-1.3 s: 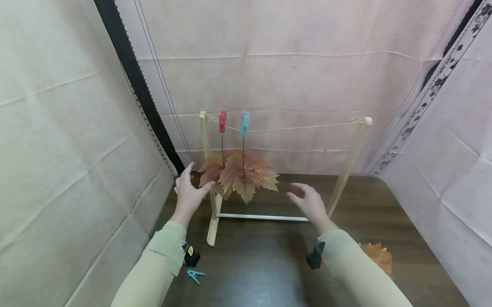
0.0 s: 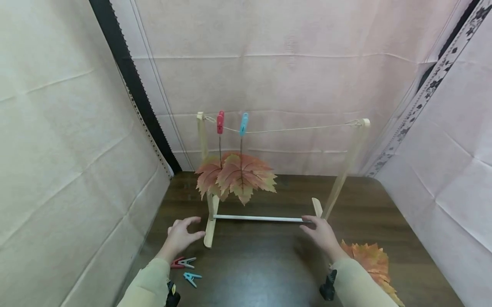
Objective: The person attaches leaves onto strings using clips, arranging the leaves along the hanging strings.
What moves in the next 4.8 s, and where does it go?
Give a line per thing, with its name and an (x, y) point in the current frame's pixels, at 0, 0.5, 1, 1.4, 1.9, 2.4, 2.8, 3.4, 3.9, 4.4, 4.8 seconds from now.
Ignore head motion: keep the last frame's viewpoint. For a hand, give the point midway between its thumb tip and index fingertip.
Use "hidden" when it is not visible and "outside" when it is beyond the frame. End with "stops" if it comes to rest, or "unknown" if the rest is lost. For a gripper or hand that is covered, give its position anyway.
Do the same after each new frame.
blue clothespin: (191, 278) (191, 278) (191, 278) (191, 278) (191, 278) (196, 271) (198, 263) (199, 261) (200, 261) (201, 256) (201, 255)
left hand: (202, 226) (196, 248) (197, 263) (198, 271) (200, 272) (201, 275) (203, 261) (203, 261) (204, 260) (204, 254) (203, 254)
right hand: (299, 222) (307, 232) (316, 243) (319, 246) (322, 251) (323, 254) (324, 257) (327, 266) (330, 256) (326, 275) (328, 273)

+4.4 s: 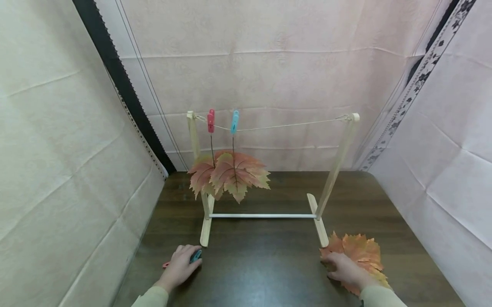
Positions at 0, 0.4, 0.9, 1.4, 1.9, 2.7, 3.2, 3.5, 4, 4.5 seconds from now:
blue clothespin: (196, 256) (196, 254) (197, 253) (197, 252) (194, 243) (179, 204) (167, 179) (162, 167) (164, 141) (173, 116)
red-orange maple leaf: (358, 254) (359, 254) (359, 254) (358, 254) (359, 256) (313, 233) (306, 219) (306, 207) (302, 209) (293, 200)
left hand: (200, 254) (199, 253) (200, 253) (199, 251) (195, 239) (176, 199) (162, 173) (157, 159) (158, 133) (165, 106)
right hand: (322, 269) (323, 267) (327, 272) (320, 268) (319, 246) (315, 209) (309, 190) (309, 182) (303, 181) (293, 172)

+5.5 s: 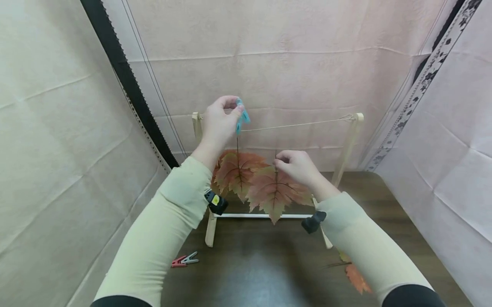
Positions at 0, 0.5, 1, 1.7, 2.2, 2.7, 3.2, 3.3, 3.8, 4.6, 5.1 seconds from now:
blue clothespin: (244, 112) (254, 119) (258, 121) (259, 125) stops
red-orange maple leaf: (276, 193) (269, 188) (269, 184) (263, 176) stops
left hand: (239, 102) (252, 110) (256, 112) (259, 115) (262, 117) (255, 134) (252, 148) (251, 152) (237, 172) (216, 197) (209, 213)
right hand: (273, 162) (263, 160) (262, 156) (259, 152) (267, 152) (278, 158) (292, 165) (293, 167) (301, 183) (310, 203) (315, 219)

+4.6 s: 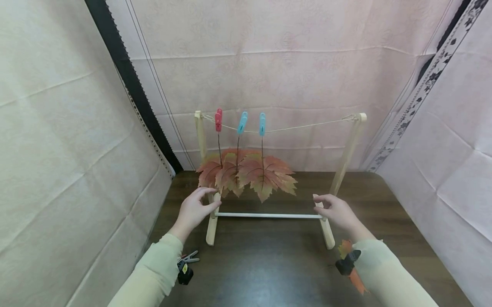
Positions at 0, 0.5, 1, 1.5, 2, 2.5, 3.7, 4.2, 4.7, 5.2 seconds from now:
grey clothespin: (191, 257) (191, 257) (191, 257) (191, 257) (191, 257) (191, 258) (200, 246) (205, 238) (202, 229) (194, 208)
red-orange maple leaf: (354, 271) (354, 271) (354, 271) (354, 271) (354, 271) (364, 255) (365, 252) (366, 263) (358, 250) (345, 243)
left hand: (217, 196) (210, 212) (206, 228) (199, 242) (195, 254) (195, 259) (203, 247) (205, 238) (200, 223) (191, 201)
right hand: (312, 204) (317, 219) (321, 235) (327, 251) (333, 262) (334, 266) (333, 255) (340, 237) (339, 214) (331, 201)

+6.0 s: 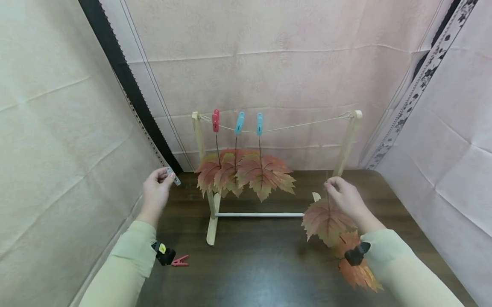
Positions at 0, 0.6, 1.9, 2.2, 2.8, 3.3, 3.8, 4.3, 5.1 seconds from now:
grey clothespin: (174, 177) (169, 148) (183, 106) (197, 106) (235, 105) (263, 112) (276, 115) (283, 120) (282, 117)
red-orange maple leaf: (328, 220) (322, 210) (311, 199) (309, 198) (304, 196) (296, 192) (291, 187) (288, 182) (288, 179)
left hand: (169, 171) (165, 142) (180, 99) (193, 98) (230, 98) (261, 106) (275, 111) (282, 115) (282, 113)
right hand: (325, 184) (320, 174) (309, 160) (306, 158) (301, 156) (292, 152) (287, 149) (284, 146) (283, 144)

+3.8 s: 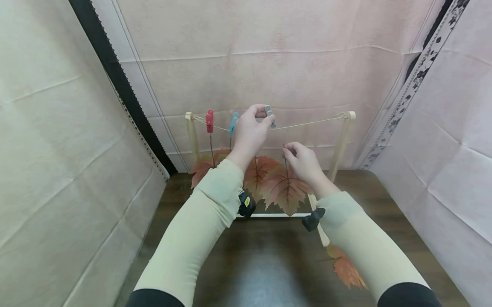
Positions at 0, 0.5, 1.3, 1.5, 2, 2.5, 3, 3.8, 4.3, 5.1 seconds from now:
grey clothespin: (271, 116) (277, 120) (277, 118) (278, 121) (279, 122) (281, 128) stops
red-orange maple leaf: (286, 188) (283, 183) (282, 180) (281, 177) stops
left hand: (270, 111) (277, 116) (276, 114) (277, 116) (279, 116) (279, 110) (270, 121) (248, 163) (235, 183) (209, 212)
right hand: (281, 150) (278, 147) (278, 145) (277, 144) (277, 139) (279, 142) (295, 145) (306, 177) (307, 189) (306, 219)

